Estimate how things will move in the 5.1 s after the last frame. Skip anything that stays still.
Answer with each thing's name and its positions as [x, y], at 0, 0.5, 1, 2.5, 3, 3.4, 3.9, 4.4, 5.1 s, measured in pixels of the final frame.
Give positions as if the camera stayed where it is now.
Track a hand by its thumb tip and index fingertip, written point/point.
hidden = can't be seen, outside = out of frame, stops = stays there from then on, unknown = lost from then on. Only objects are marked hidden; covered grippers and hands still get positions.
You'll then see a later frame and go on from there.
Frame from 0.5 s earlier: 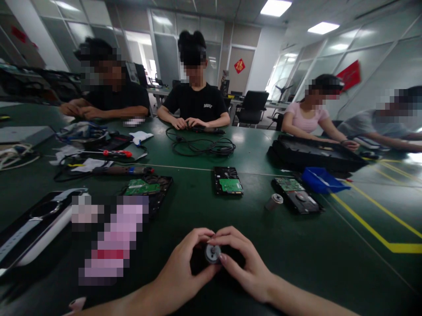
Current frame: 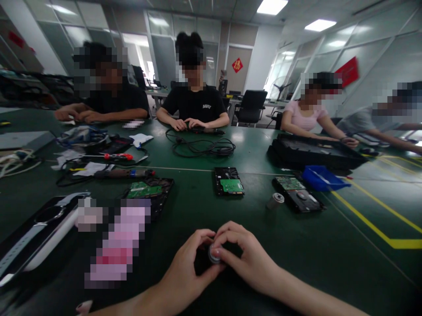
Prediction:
left hand: [220, 264]/[217, 238] [220, 266]/[218, 241] [219, 264]/[218, 243] [219, 265]/[219, 246] stops
right hand: [213, 251]/[212, 254] [216, 247]/[213, 250] [214, 251]/[210, 249] [214, 254]/[217, 250] [218, 253]/[215, 242] [217, 249]/[212, 254] [213, 256]/[215, 249] [224, 242]/[224, 240] [269, 263]/[266, 258]

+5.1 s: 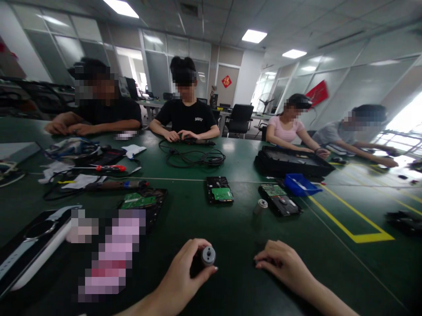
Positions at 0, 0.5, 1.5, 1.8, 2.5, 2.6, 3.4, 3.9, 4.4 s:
right hand: [256, 264]/[254, 260] [211, 252]/[208, 249] [210, 259]/[203, 253] [209, 255]/[205, 255] [205, 257]/[205, 252] [206, 256]/[207, 250] [246, 249]/[241, 248] [253, 269]/[247, 258] [209, 254]/[206, 249]

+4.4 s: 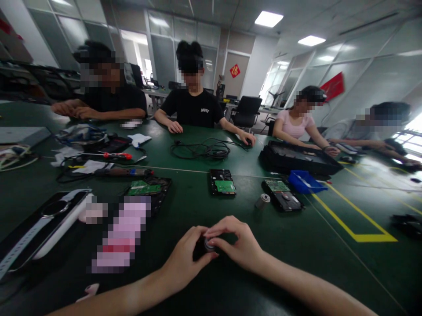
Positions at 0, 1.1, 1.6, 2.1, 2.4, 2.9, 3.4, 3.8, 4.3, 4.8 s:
right hand: [210, 241]/[207, 236] [209, 244]/[215, 236] [210, 242]/[214, 237] [232, 233]/[234, 232] [262, 252]/[264, 257] [254, 250]/[249, 247] [213, 242]/[207, 239] [210, 240]/[205, 236] [212, 245]/[206, 239] [210, 249]/[210, 242]

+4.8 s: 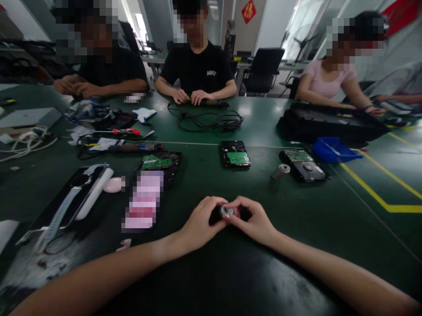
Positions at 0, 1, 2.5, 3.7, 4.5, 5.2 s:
small cylindrical metal motor: [226, 212] outside outside outside outside outside
left hand: [227, 218]/[229, 205] outside/[243, 308] outside outside outside [196, 293]/[198, 282]
right hand: [225, 216]/[225, 210] outside outside outside outside outside

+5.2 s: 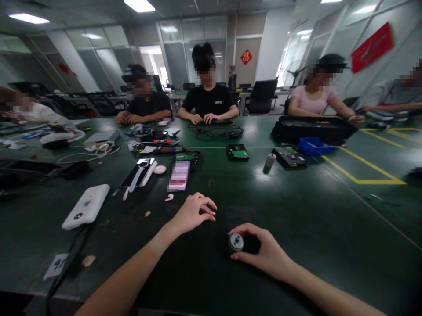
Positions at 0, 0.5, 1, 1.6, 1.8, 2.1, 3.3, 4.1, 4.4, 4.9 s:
left hand: [215, 216]/[216, 209] [225, 219]/[224, 215] [233, 235]/[235, 233] [239, 247]/[241, 234] [238, 246]/[239, 237] [226, 221]/[223, 214] [232, 234]/[236, 231] [239, 259]/[238, 222] [235, 254]/[238, 222] [237, 255]/[238, 225]
right hand: [234, 259]/[231, 235] [234, 258]/[230, 235] [233, 261]/[231, 238] [233, 258]/[232, 237] [233, 260]/[230, 237] [233, 261]/[230, 237] [233, 261]/[231, 237] [247, 252]/[238, 230] [243, 246]/[235, 233] [240, 245]/[237, 238]

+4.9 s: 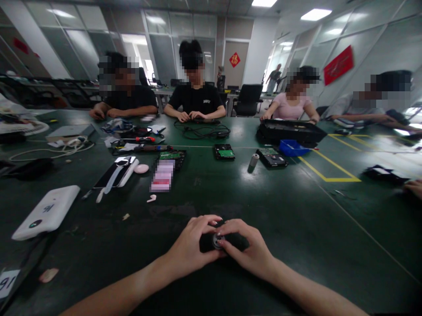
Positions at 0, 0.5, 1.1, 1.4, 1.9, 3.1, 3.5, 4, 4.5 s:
left hand: [220, 253]/[222, 224] [219, 253]/[222, 223] [220, 254]/[221, 222] [220, 253]/[219, 218] [224, 256]/[220, 219] [224, 263]/[222, 228] [225, 259]/[220, 227] [218, 240]/[221, 235] [195, 199]/[192, 199]
right hand: [223, 243]/[220, 236] [221, 238]/[220, 233] [225, 244]/[223, 230] [225, 248]/[219, 228] [229, 230]/[231, 221] [221, 240]/[220, 234] [223, 254]/[219, 229] [224, 269]/[217, 229] [219, 258]/[215, 234]

